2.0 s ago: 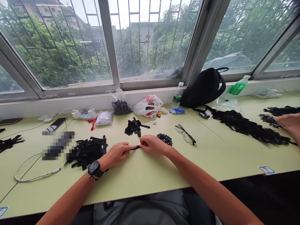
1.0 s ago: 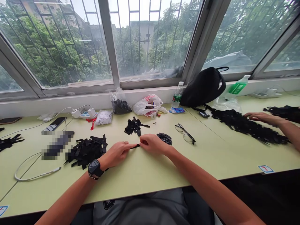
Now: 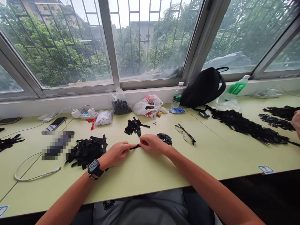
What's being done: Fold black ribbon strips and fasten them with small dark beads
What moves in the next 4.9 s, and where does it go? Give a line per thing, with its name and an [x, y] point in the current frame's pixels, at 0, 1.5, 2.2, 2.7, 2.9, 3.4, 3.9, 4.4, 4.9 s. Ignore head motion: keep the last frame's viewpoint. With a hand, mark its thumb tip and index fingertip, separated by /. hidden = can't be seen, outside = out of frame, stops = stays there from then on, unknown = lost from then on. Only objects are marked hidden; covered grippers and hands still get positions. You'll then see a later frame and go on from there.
left hand: [127, 149]/[138, 146] [127, 149]/[139, 147] [128, 149]/[139, 147] [132, 151]/[138, 142] [133, 149]/[138, 143] [134, 149]/[138, 146] [133, 147]/[135, 141] [131, 146]/[135, 146] [131, 148]/[137, 148]
right hand: [142, 145]/[146, 146] [140, 146]/[140, 147] [141, 146]/[142, 148] [141, 145]/[140, 145] [140, 144]/[139, 145] [141, 144]/[140, 145] [138, 142]/[139, 141] [142, 144]/[137, 145] [142, 144]/[137, 145]

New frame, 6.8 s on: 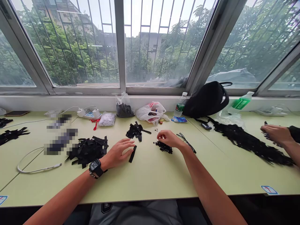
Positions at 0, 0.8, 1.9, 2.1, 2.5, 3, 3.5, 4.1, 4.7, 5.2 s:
small dark bead: hidden hidden hidden hidden hidden [153, 141] [139, 139] hidden hidden hidden
left hand: [133, 152]/[137, 148] [133, 159]/[138, 149] stops
right hand: [160, 139]/[158, 140] [158, 140]/[158, 142] [160, 138]/[159, 140] [158, 140]/[158, 141] [156, 140]/[156, 141] [154, 140]/[154, 141] [143, 142]/[142, 144] [136, 153]/[136, 157] stops

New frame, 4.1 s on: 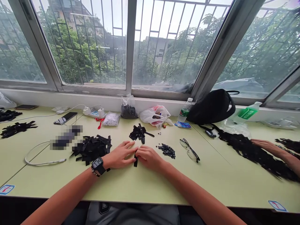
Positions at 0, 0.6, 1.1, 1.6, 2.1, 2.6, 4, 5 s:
black ribbon strip: [136, 159] [135, 160] [136, 159] [136, 159] [136, 158] [136, 159] [139, 147] hidden
left hand: [135, 161]/[140, 149] [135, 161]/[141, 150] [135, 161]/[141, 149] [135, 161]/[141, 151] [135, 160]/[141, 152] [135, 158]/[140, 152] [132, 155]/[136, 148] [110, 146]/[119, 140]
right hand: [138, 155]/[138, 160] [138, 157]/[137, 161] [138, 155]/[138, 160] [138, 155]/[139, 160] [138, 154]/[138, 158] [139, 155]/[136, 157] [145, 149]/[139, 151] [142, 152]/[137, 147]

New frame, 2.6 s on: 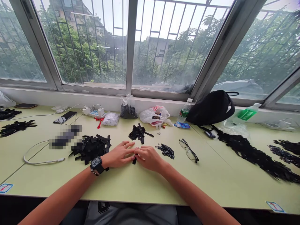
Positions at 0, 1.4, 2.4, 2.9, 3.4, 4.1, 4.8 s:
black ribbon strip: [135, 159] [139, 147] hidden hidden hidden hidden [146, 141]
black ribbon strip: hidden hidden hidden hidden hidden [126, 147] [135, 153]
left hand: [134, 158]/[140, 152] [132, 155]/[136, 148] [110, 145]/[118, 139] [110, 142]/[117, 140] [109, 141]/[118, 137] [131, 147]/[133, 149] [132, 154]/[133, 155]
right hand: [138, 154]/[135, 157] [144, 149]/[139, 151] [141, 152]/[136, 146] [141, 153]/[137, 147] [141, 153]/[137, 147] [141, 153]/[137, 148] [136, 158]/[133, 156]

